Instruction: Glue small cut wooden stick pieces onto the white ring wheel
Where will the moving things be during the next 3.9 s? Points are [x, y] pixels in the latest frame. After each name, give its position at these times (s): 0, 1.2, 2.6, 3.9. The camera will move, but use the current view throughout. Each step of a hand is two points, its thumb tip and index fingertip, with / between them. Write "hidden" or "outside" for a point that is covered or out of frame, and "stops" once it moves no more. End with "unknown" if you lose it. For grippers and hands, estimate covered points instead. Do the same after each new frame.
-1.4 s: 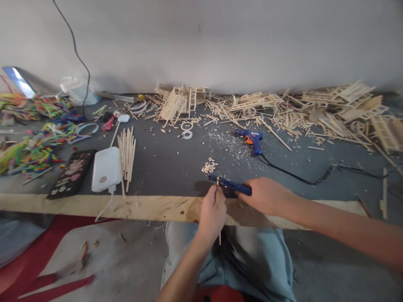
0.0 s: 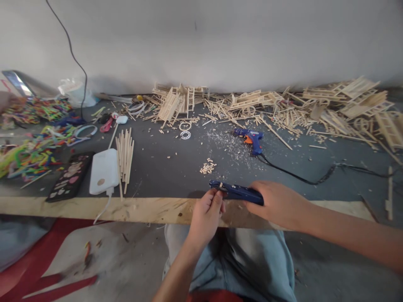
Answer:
blue cutting pliers: [238, 191] [237, 183] [245, 176] [248, 179]
thin wooden stick: [214, 206] [212, 209] [144, 157] [194, 147]
left hand: [221, 191]/[224, 202] [219, 185]/[223, 194] [161, 156]/[156, 150] [207, 144]/[205, 143]
right hand: [245, 201]/[252, 201] [240, 190]/[256, 199] [245, 183]/[257, 191] [249, 184]/[259, 193]

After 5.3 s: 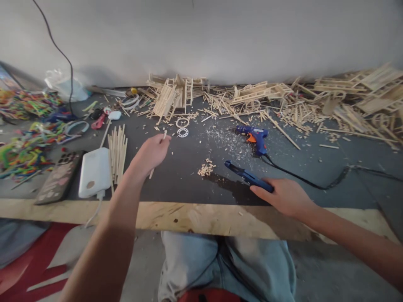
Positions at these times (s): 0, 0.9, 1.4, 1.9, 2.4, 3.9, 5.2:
blue cutting pliers: [250, 177] [248, 173] [248, 174] [247, 174] [250, 174] [245, 197] [269, 175]
thin wooden stick: hidden [174, 144] [189, 140] [182, 152] [208, 206] [212, 220] [190, 174]
right hand: [251, 186]/[262, 196] [250, 184]/[262, 194] [250, 184]/[263, 195] [252, 184]/[263, 194] [252, 184]/[260, 193] [249, 212]/[253, 206] [268, 187]/[267, 184]

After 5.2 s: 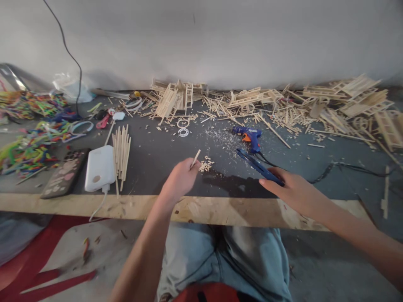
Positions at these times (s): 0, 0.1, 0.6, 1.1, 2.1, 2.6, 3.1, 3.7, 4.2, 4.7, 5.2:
blue cutting pliers: [261, 169] [260, 168] [257, 162] [238, 173] [231, 185] [229, 184] [225, 181] [235, 172] [234, 188] stops
thin wooden stick: [190, 168] [183, 154] [188, 152] [208, 184] [209, 202] [210, 201] [209, 197] [208, 196] [205, 198] stops
left hand: [201, 161]/[200, 169] [192, 149]/[193, 154] [195, 145]/[199, 147] [216, 174]/[222, 175] [215, 186]/[222, 194] [214, 188]/[220, 195] [214, 181]/[216, 191] [215, 183]/[219, 189] [214, 189]/[219, 197] [214, 191]/[217, 202] [215, 191]/[220, 202]
right hand: [261, 178]/[260, 178] [260, 177]/[259, 177] [255, 172]/[256, 172] [238, 184]/[239, 180] [234, 195]/[236, 192] [232, 193]/[236, 193] [228, 187]/[238, 194] [236, 180]/[248, 191] [238, 198]/[240, 194] [238, 200]/[239, 192] [239, 198]/[244, 199]

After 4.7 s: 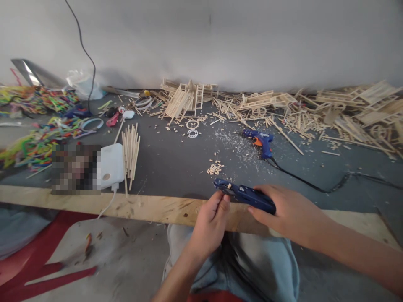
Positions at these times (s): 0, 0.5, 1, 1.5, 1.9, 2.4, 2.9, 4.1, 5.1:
blue cutting pliers: [246, 195] [245, 195] [241, 189] [247, 182] [252, 175] [251, 174] [251, 171] [264, 173] [243, 184]
thin wooden stick: [219, 206] [220, 205] [218, 198] [212, 194] [174, 169] [196, 164] [204, 153] [220, 178] [223, 195]
left hand: [229, 196]/[230, 207] [229, 196]/[232, 208] [229, 187]/[228, 200] [221, 183]/[225, 192] [187, 170]/[185, 170] [204, 163]/[205, 166] [210, 157]/[209, 161] [228, 176]/[231, 176] [232, 186]/[233, 192]
right hand: [251, 206]/[252, 198] [252, 204]/[256, 206] [245, 197]/[253, 204] [251, 190]/[261, 197] [254, 184]/[260, 193] [254, 182]/[261, 193] [255, 181]/[263, 192] [264, 187]/[262, 190] [248, 196]/[252, 195]

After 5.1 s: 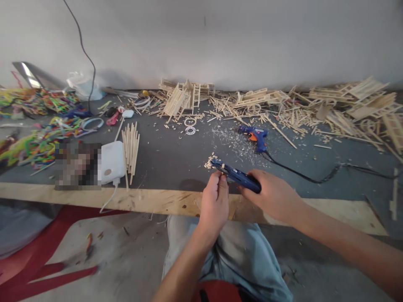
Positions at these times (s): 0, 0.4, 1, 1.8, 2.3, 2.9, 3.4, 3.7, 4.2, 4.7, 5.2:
blue cutting pliers: [238, 175] [232, 174] [239, 172] [242, 178] [240, 178] [236, 173] [243, 169] stops
thin wooden stick: [219, 185] [218, 185] [217, 184] [216, 184] [216, 184] [213, 180] [208, 178] [149, 166] [134, 172] [138, 172] [145, 164]
right hand: [242, 187]/[246, 186] [237, 182]/[247, 190] [242, 179]/[257, 190] [246, 189]/[250, 185] [244, 187]/[254, 191] [241, 181]/[255, 189] [247, 176]/[256, 184] stops

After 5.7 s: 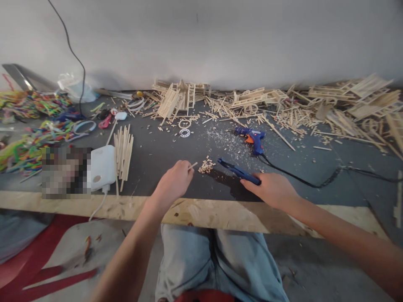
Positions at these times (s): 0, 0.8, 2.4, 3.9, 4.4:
blue cutting pliers: [240, 172] [237, 173] [226, 178] [235, 182] [234, 179]
thin wooden stick: [189, 169] [207, 182] [207, 184] [212, 186] [212, 183]
left hand: [192, 170]/[190, 176] [213, 178]/[215, 188] [215, 176]/[216, 185] [219, 178]/[223, 189] [219, 176]/[221, 189]
right hand: [242, 180]/[253, 189] [236, 184]/[239, 182] [228, 186]/[241, 192] [237, 190]/[252, 195] [236, 186]/[251, 195]

